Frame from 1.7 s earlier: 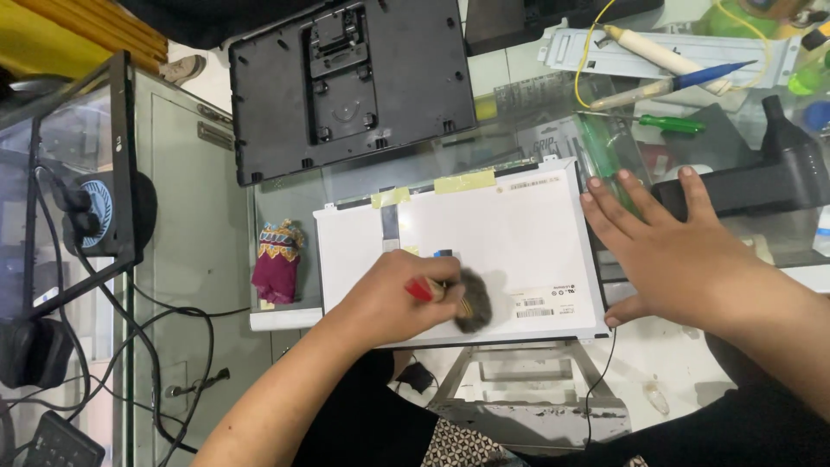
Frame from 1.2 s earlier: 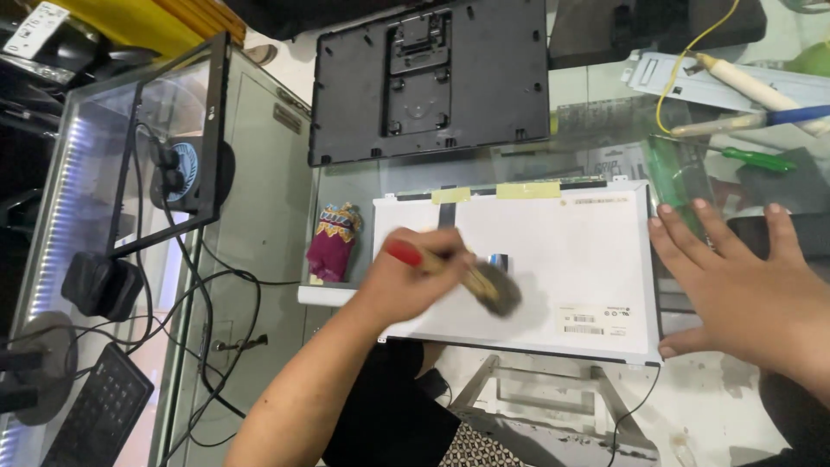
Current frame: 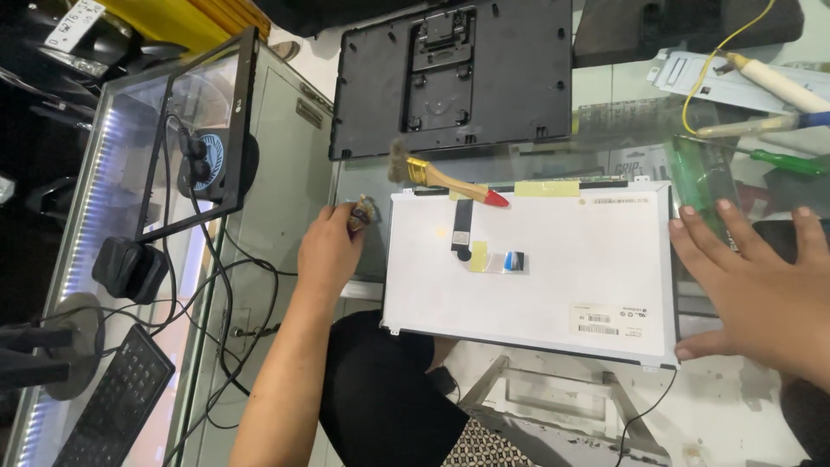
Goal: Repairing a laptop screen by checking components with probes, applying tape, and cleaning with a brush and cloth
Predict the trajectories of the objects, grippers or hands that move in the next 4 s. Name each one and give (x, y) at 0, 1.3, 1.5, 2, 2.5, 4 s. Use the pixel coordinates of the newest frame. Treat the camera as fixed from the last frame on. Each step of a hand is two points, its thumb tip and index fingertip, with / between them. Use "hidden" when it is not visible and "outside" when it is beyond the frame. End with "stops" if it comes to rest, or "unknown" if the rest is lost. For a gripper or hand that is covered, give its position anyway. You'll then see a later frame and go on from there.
maroon patterned cloth: (361, 214) (557, 192) (627, 188) (645, 275) (613, 203) (602, 291)
left hand: (359, 229)/(353, 211) (532, 221)/(545, 209) (614, 219)/(624, 204) (628, 305)/(650, 290) (593, 185)/(624, 151) (587, 251)/(612, 237)
right hand: (670, 358)/(677, 226) (675, 353)/(680, 219) (675, 352)/(679, 220) (674, 350)/(681, 218) (676, 351)/(685, 217) (690, 292)/(641, 226)

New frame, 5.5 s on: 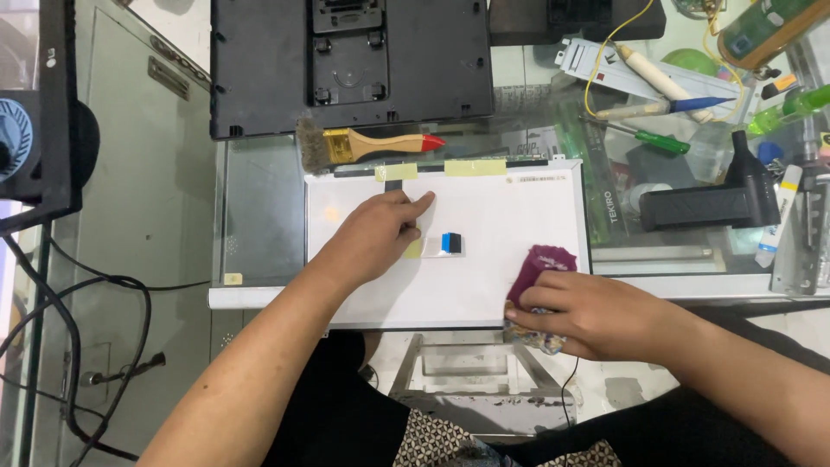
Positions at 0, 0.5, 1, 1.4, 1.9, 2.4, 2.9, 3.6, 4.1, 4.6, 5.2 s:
maroon patterned cloth: (541, 292) (574, 183) (514, 194) (513, 277) (494, 267) (489, 177) (454, 174) (485, 146) (529, 161) (454, 252) (548, 260)
white LCD screen panel: (447, 246) (447, 246) (447, 246) (447, 246) (448, 222) (449, 221) (451, 218) (445, 221) (445, 225) (447, 243) (446, 243)
left hand: (412, 231)/(427, 203) (460, 250)/(449, 220) (394, 214)/(399, 225) (395, 218)/(398, 233) (393, 219)/(395, 233) (389, 223)/(391, 235) (390, 220)/(392, 233) (389, 218)/(392, 230) (390, 221)/(392, 232) (391, 224)/(392, 237) (390, 226)/(391, 240)
right hand: (542, 336)/(518, 319) (589, 191)/(576, 146) (512, 228)/(494, 201) (536, 316)/(498, 301) (498, 317)/(468, 288) (464, 216)/(456, 178) (458, 212)/(425, 191) (475, 184)/(452, 152) (534, 197)/(501, 164) (471, 305)/(425, 281) (569, 305)/(524, 283)

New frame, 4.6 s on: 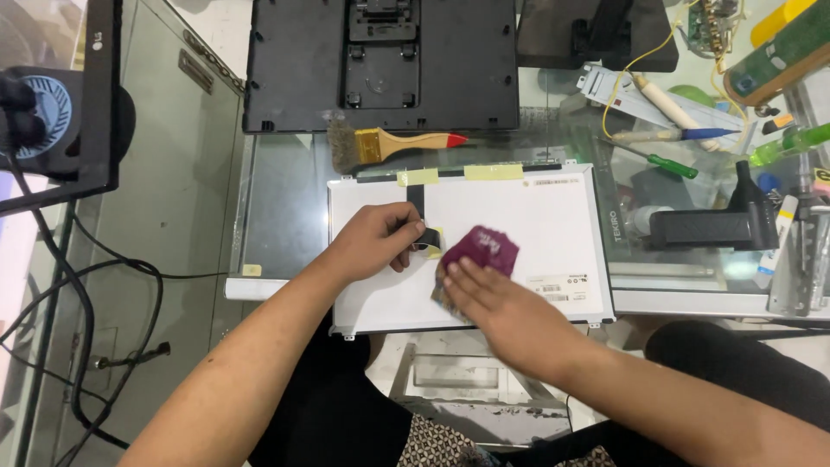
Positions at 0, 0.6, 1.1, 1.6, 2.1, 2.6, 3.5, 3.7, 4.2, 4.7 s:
maroon patterned cloth: (477, 259) (565, 272) (581, 231) (471, 310) (522, 280) (346, 215) (398, 287) (461, 293) (474, 305) (444, 303)
white LCD screen panel: (469, 250) (468, 251) (464, 249) (471, 248) (487, 248) stops
left hand: (419, 229)/(418, 241) (418, 230)/(417, 244) (418, 231)/(419, 244) (426, 225)/(421, 244) (530, 289)/(514, 266) (334, 224)/(325, 219) (418, 316)/(414, 285) (466, 338)/(477, 289) (518, 350)/(505, 299) (486, 349)/(467, 292)
right hand: (491, 311)/(448, 286) (585, 317)/(542, 293) (580, 272)/(551, 232) (487, 324)/(444, 306) (553, 267)/(543, 259) (495, 271)/(464, 253) (506, 259)/(463, 243) (502, 262)/(465, 242) (512, 262)/(466, 241) (507, 247)/(468, 222)

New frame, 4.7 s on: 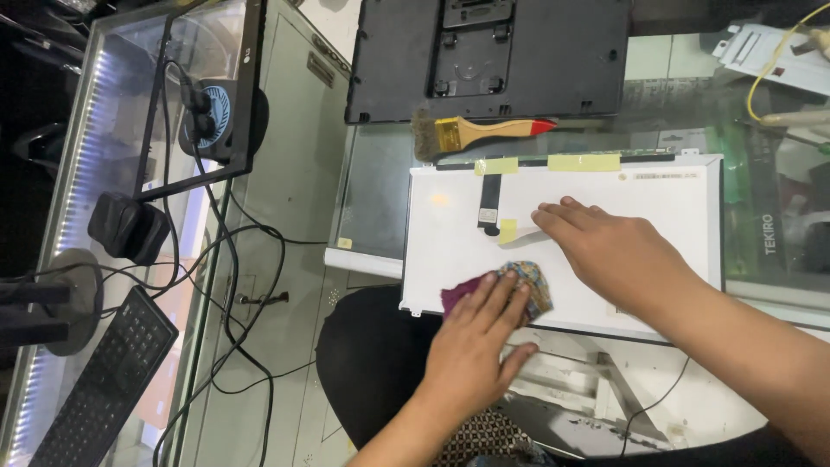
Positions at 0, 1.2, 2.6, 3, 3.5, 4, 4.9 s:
maroon patterned cloth: (499, 293) (453, 260) (600, 196) (502, 216) (421, 189) (429, 189) (430, 191)
left hand: (537, 347)/(526, 286) (475, 298)/(472, 246) (557, 206)/(598, 210) (482, 191)/(504, 184) (398, 183)/(413, 164) (400, 184)/(417, 162) (402, 184)/(421, 167)
right hand: (584, 244)/(541, 214) (585, 245)/(540, 220) (635, 352)/(678, 254) (629, 293)/(627, 263) (564, 270)/(566, 244) (560, 330)/(565, 326) (564, 348)/(553, 312)

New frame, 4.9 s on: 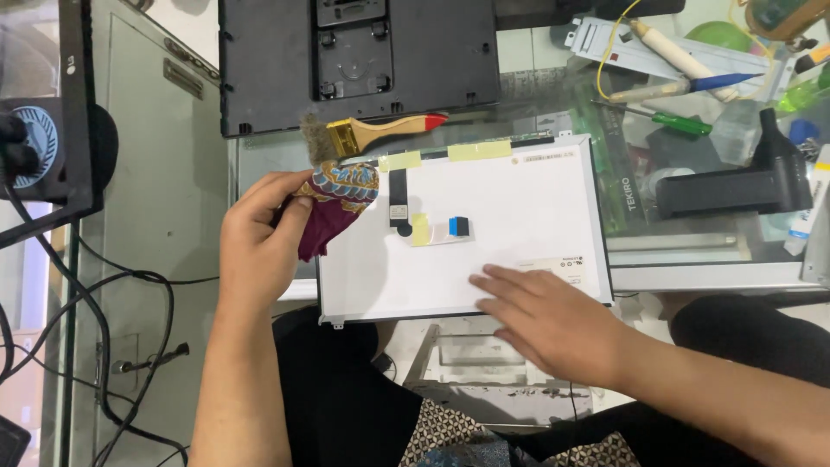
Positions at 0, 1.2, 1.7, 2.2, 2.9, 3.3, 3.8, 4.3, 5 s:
maroon patterned cloth: (335, 204) (583, 240) (562, 240) (516, 169) (559, 261) (323, 268) (537, 274) (296, 248) (283, 210)
left hand: (301, 200)/(320, 180) (574, 283)/(573, 279) (540, 278)/(555, 267) (511, 205)/(528, 172) (571, 307)/(572, 292) (332, 289)/(331, 263) (563, 308)/(567, 277) (293, 269)/(303, 258) (227, 180)/(231, 220)
right hand: (495, 336)/(479, 303) (585, 314)/(616, 288) (579, 310)/(616, 289) (578, 317)/(620, 293) (585, 317)/(623, 292) (586, 324)/(632, 303) (580, 321)/(624, 299) (581, 315)/(616, 306) (600, 296)/(644, 297)

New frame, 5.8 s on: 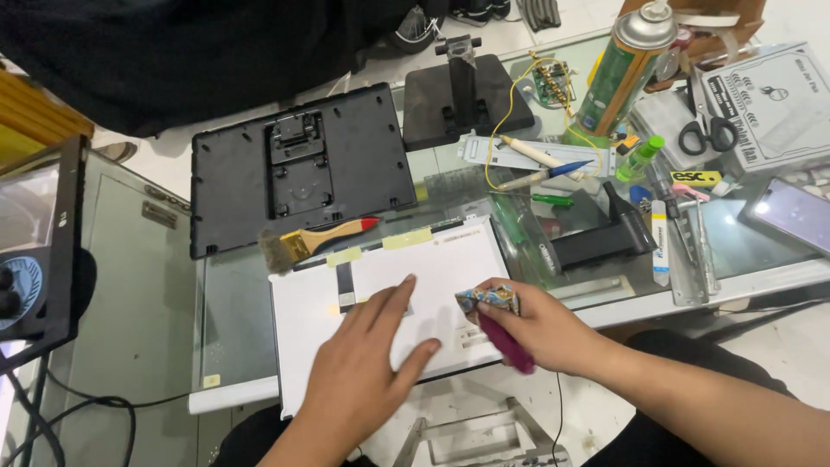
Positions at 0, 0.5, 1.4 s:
maroon patterned cloth: (497, 319) (477, 204) (455, 169)
left hand: (435, 343)/(412, 277) (341, 311)/(342, 284) (284, 318)/(273, 336)
right hand: (476, 303)/(474, 318) (478, 179)/(486, 201) (502, 306)/(513, 286)

